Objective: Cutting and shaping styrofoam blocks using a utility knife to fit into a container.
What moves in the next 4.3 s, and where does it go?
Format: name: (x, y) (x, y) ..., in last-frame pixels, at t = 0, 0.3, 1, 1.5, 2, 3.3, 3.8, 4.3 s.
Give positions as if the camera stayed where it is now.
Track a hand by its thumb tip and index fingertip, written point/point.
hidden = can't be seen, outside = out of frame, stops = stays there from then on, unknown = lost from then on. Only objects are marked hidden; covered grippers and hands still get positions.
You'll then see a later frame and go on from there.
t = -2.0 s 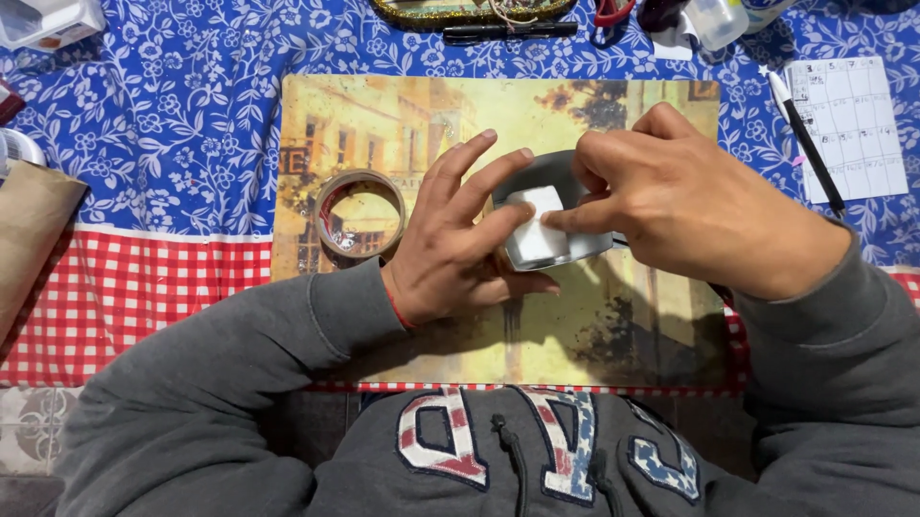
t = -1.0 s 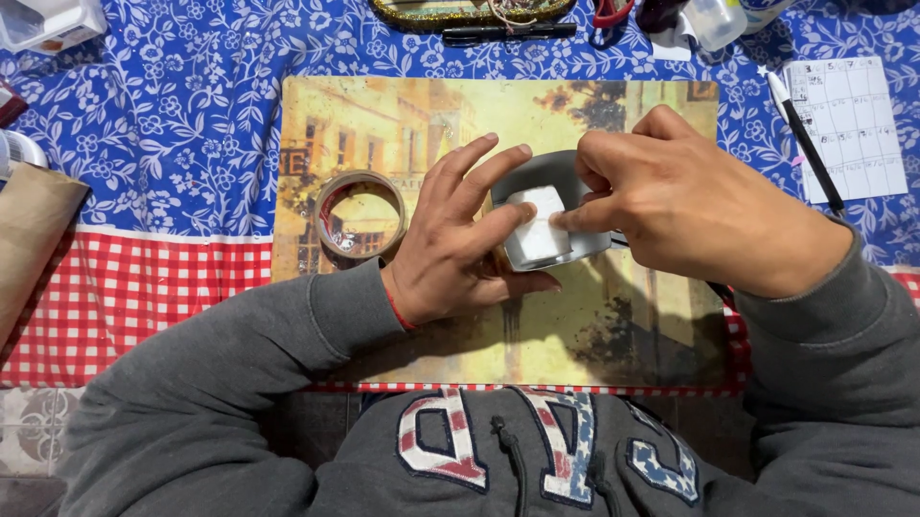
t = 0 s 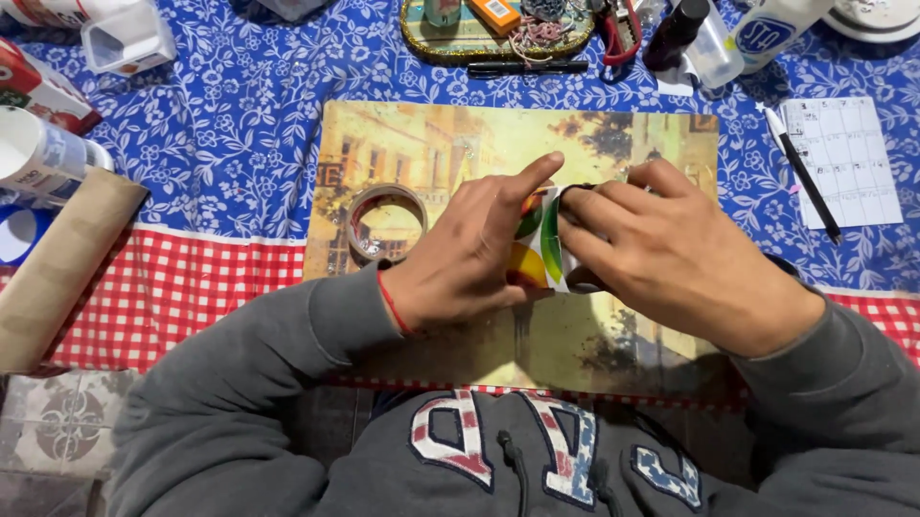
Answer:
small white styrofoam block: hidden hidden (644, 236) (625, 237) (631, 226) (670, 221) (732, 171) (590, 251)
orange juice carton: (543, 241) (542, 256) (351, 76) stops
red and white carton: (40, 86) (40, 86) (40, 86) (40, 86) hidden hidden (638, 234) (601, 256)
white plastic tub: (42, 155) (42, 155) (42, 155) (79, 119) (191, 67) (215, 113) stops
left hand: (523, 292)/(552, 159) (515, 304)/(561, 168) (318, 75)/outside (68, 119)/(64, 129) (228, 151)/(176, 125) unknown
right hand: (586, 265)/(564, 220) (573, 301)/(566, 224) (676, 251)/(649, 157) (653, 252)/(624, 170) (645, 245)/(632, 152) (677, 238)/(680, 145) (804, 171)/(811, 115) (577, 264)/(638, 225)

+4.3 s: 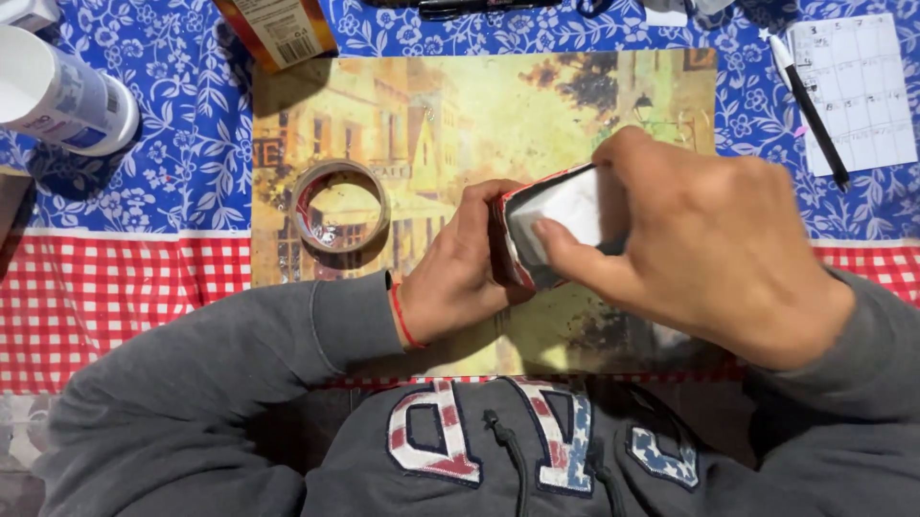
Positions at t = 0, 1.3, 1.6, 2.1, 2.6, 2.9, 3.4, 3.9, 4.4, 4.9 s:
small white styrofoam block: (563, 215) (540, 266) (531, 262) (536, 252) (554, 267) (554, 262) (553, 255) (541, 259) (539, 254) (555, 266)
red and white carton: (553, 227) (566, 240) (565, 237) (562, 232) (568, 236) (566, 237) (574, 246) (565, 232) (564, 233) (566, 241)
left hand: (535, 285)/(513, 183) (534, 289)/(502, 204) (529, 280)/(507, 196) (523, 272)/(501, 188) (515, 275)/(513, 195) (520, 274)/(513, 191) (523, 284)/(508, 191) (528, 282)/(511, 187) (526, 281)/(512, 189) (518, 284)/(523, 195)
right hand: (550, 232)/(615, 182) (661, 316)/(579, 267) (619, 279)/(553, 239) (621, 261)/(576, 227) (620, 273)/(593, 254) (614, 262)/(588, 240) (715, 269)/(675, 207) (585, 335)/(536, 287) (574, 335)/(562, 286) (572, 358)/(555, 307)

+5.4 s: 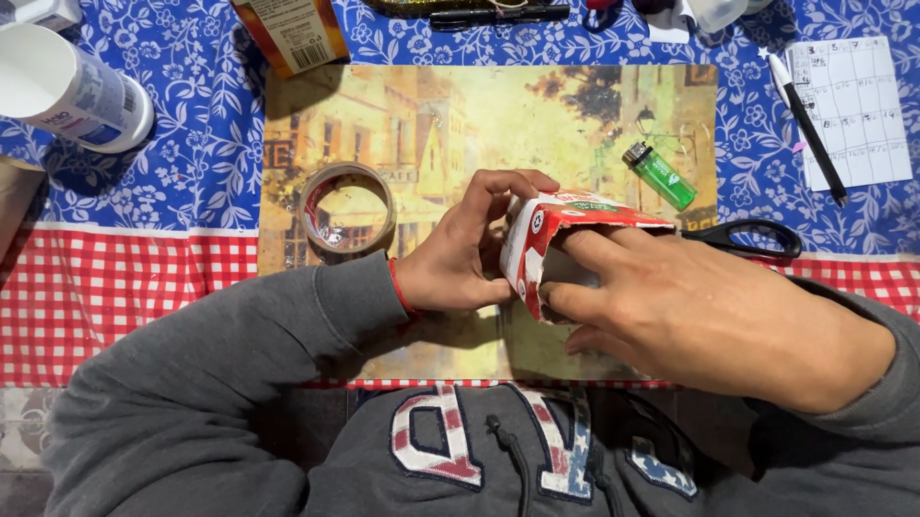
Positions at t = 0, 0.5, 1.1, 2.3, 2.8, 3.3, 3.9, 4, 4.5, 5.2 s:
small white styrofoam block: (563, 267) (563, 265) (561, 262) (635, 281) (673, 77) (665, 87) (615, 118) (614, 116) (617, 111) (609, 123)
red and white carton: (578, 246) (579, 243) (577, 241) (566, 230) (560, 198) stops
brown tape roll: (348, 211) (348, 211) (348, 211) (348, 211) (348, 211) (359, 208) (458, 240) (457, 238) (470, 222) (513, 294)
left hand: (531, 286)/(533, 194) (533, 290)/(532, 195) (533, 287)/(529, 192) (529, 273)/(526, 184) (526, 241)/(461, 106) (395, 253)/(383, 239) (402, 307)/(418, 271) (402, 307)/(416, 271) (389, 270)/(413, 243) (421, 305)/(443, 283)
right hand: (579, 355)/(567, 307) (577, 354)/(569, 308) (579, 352)/(571, 304) (680, 329)/(675, 238) (672, 117)/(696, 25) (666, 112)/(680, 36) (637, 152)/(600, 94) (635, 154)/(599, 93) (618, 146)/(610, 84) (562, 322)/(538, 272)

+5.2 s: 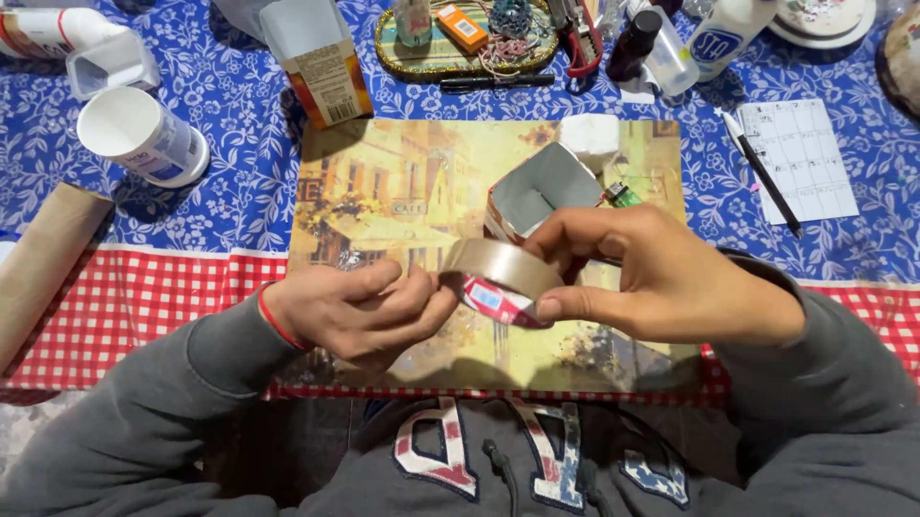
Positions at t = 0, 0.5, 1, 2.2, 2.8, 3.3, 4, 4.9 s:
small white styrofoam block: (589, 139) (589, 139) (589, 139) (589, 139) (589, 139) (589, 139) (677, 149) (590, 295)
brown tape roll: (500, 281) (466, 258) (508, 259) (771, 169) (750, 163) (762, 227) stops
long white styrofoam slab: hidden hidden hidden hidden hidden (85, 130) (506, 347) (366, 302)
left hand: (413, 299)/(435, 276) (480, 321)/(470, 290) (464, 297)/(475, 279) unknown
right hand: (546, 308)/(524, 265) (498, 313)/(491, 286) (490, 323)/(485, 302) (719, 191)/(743, 200) (705, 171)/(723, 163) (647, 194)/(664, 139) (682, 166)/(699, 118) (603, 296)/(588, 247)

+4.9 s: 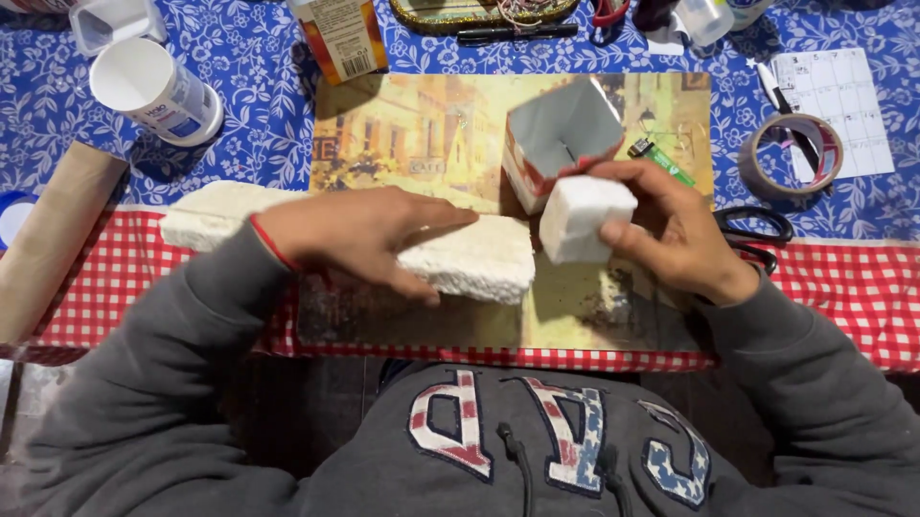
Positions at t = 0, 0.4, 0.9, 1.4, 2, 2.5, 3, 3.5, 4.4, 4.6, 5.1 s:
small white styrofoam block: (585, 218) (620, 226) (530, 255) (510, 259) (508, 261) (513, 269) (516, 268) (526, 281) (524, 291) (536, 221) (487, 159)
red and white carton: (561, 141) (561, 141) (561, 141) (561, 141) (561, 141) (561, 141) (561, 141) (561, 141) (561, 141) (561, 141) (568, 112)
long white styrofoam slab: (348, 241) (361, 224) (364, 221) (355, 241) (351, 243) (347, 232) (345, 226) (336, 235) (333, 233) (298, 161) (390, 93)
left hand: (431, 294)/(472, 205) (452, 223)/(473, 195) (491, 271)/(513, 185) (507, 292)/(495, 203) (495, 292)/(488, 210) (489, 300)/(503, 207) (492, 293)/(508, 203) (494, 258)/(505, 219) (499, 272)/(506, 216) (506, 265)/(520, 123) (437, 216)/(469, 23)
right hand: (605, 233)/(592, 181) (646, 231)/(619, 171) (538, 283)/(553, 215) (526, 286)/(550, 217) (525, 283)/(551, 217) (530, 291)/(546, 204) (534, 286)/(547, 203) (538, 283)/(548, 207) (531, 291)/(554, 208) (560, 274)/(614, 130) (551, 188)/(557, 76)

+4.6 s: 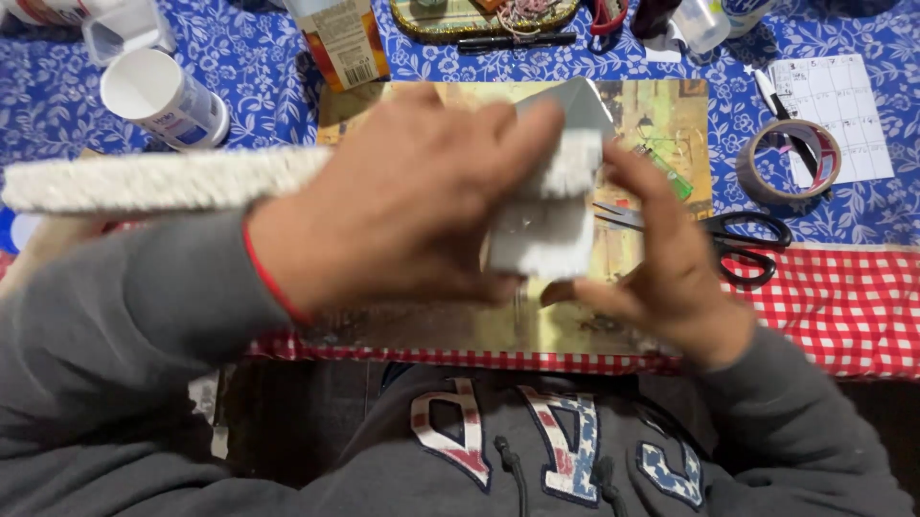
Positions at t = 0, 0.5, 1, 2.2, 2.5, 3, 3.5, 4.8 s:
small white styrofoam block: (539, 238) (486, 180) (449, 228) (501, 191) (502, 185) (568, 133) (553, 135) (553, 122)
red and white carton: (575, 105) (567, 130) (572, 202) (619, 49) (624, 34) stops
long white styrofoam slab: (299, 175) (392, 108) (378, 144) (347, 172) (348, 172) (346, 165) (335, 166) (348, 195)
left hand: (508, 279)/(522, 138) (439, 230)/(472, 39) (400, 258)/(437, 119) (477, 191)/(488, 140) (480, 177)/(489, 137) (470, 163)/(475, 134) (459, 145)/(462, 119) (504, 188)/(490, 151)
right hand: (562, 286)/(616, 144) (552, 199)/(557, 88) (560, 266)/(584, 144) (593, 105)/(660, 24) (607, 122)/(690, 23) (563, 186)/(577, 102) (551, 162)/(584, 103) (503, 223)/(499, 170)

